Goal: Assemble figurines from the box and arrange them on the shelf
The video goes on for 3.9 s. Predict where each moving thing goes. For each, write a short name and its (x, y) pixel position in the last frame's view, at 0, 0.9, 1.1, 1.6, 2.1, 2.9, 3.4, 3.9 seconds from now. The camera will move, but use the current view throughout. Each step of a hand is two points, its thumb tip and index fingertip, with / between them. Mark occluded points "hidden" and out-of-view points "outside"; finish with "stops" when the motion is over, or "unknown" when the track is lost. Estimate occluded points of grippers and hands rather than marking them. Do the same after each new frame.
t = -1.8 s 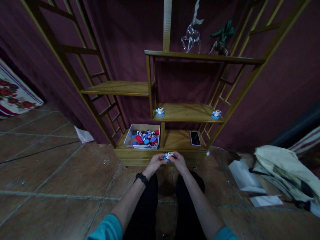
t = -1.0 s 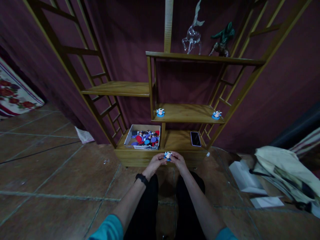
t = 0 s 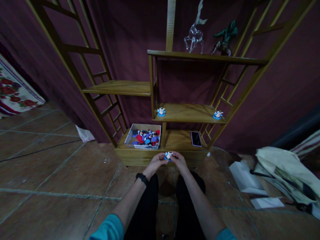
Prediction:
left hand: (169, 162)/(170, 156) (169, 162)/(169, 155) (169, 160)/(168, 155) (167, 156)/(167, 155) (166, 156)/(166, 156) (167, 156)/(165, 156) (167, 157)/(166, 156) (170, 161)/(169, 155)

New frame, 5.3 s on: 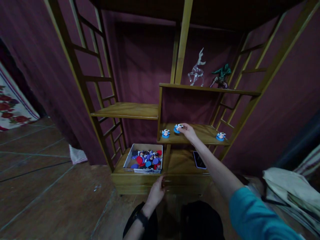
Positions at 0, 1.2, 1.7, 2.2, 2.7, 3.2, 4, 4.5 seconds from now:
black-and-white cartoon figurine on a blue base: (178, 129) (166, 129) stops
round blue figurine base: (148, 164) (148, 164) (148, 164) (148, 164) (148, 164) (148, 164) (158, 169) (153, 167)
left hand: (166, 189)/(166, 176) (164, 189)/(166, 183) (143, 175)/(146, 173) (140, 161)/(142, 159) unknown
right hand: (178, 129)/(179, 126) (172, 130)/(171, 126) (165, 181)/(163, 181) (162, 176)/(161, 177) (161, 176)/(158, 177) (159, 177)/(156, 177) (158, 168)/(157, 167) (160, 168)/(157, 165)

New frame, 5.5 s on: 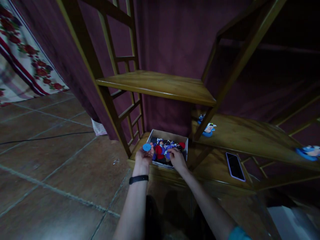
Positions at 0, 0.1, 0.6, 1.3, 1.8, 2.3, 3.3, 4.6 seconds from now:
round blue figurine base: (146, 147) (146, 147) (146, 146) (145, 147) (151, 147) (175, 156) (178, 158) (180, 170)
small white and purple cartoon figure: hidden hidden hidden hidden (167, 150) (183, 159) (182, 159) (184, 164)
left hand: (145, 147)/(149, 143) (145, 147)/(148, 142) (145, 145)/(147, 142) (143, 146)/(146, 142) (149, 145)/(152, 144) (175, 152)/(176, 153) (182, 156)/(180, 160) (183, 169)/(183, 168)
right hand: (172, 154)/(167, 152) (169, 150)/(165, 147) (165, 155)/(164, 151) (168, 147)/(166, 146) (167, 150)/(166, 148) (187, 161)/(186, 157) (186, 161)/(182, 158) (188, 172)/(186, 168)

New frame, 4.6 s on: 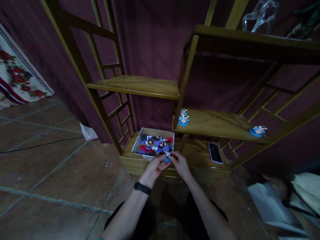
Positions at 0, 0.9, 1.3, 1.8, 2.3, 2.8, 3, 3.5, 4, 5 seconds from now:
round blue figurine base: (166, 159) (184, 189) (179, 185) (177, 184) (178, 178) (178, 179) (179, 179) (177, 182) (179, 185) (182, 182)
small white and purple cartoon figure: (167, 151) (186, 183) (183, 180) (181, 179) (186, 181) (186, 182) (186, 182) (183, 180) (178, 178) (179, 176)
left hand: (166, 156)/(167, 155) (189, 194)/(185, 185) (184, 190)/(181, 183) (182, 188)/(180, 180) (180, 191)/(184, 179) (180, 191)/(183, 180) (180, 191)/(183, 181) (180, 186)/(181, 179) (178, 180)/(179, 179) (182, 182)/(182, 185)
right hand: (170, 157)/(168, 155) (190, 188)/(186, 183) (186, 186)/(182, 181) (182, 185)/(181, 180) (184, 185)/(184, 176) (184, 186)/(183, 177) (184, 186)/(184, 177) (183, 185)/(183, 179) (185, 185)/(183, 180) (187, 183)/(184, 178)

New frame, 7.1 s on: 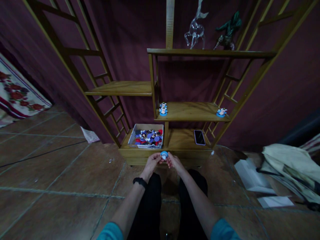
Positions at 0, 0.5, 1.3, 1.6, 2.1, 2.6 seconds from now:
right hand: (169, 153)/(166, 160) (166, 156)/(165, 155) (167, 156)/(166, 154) stops

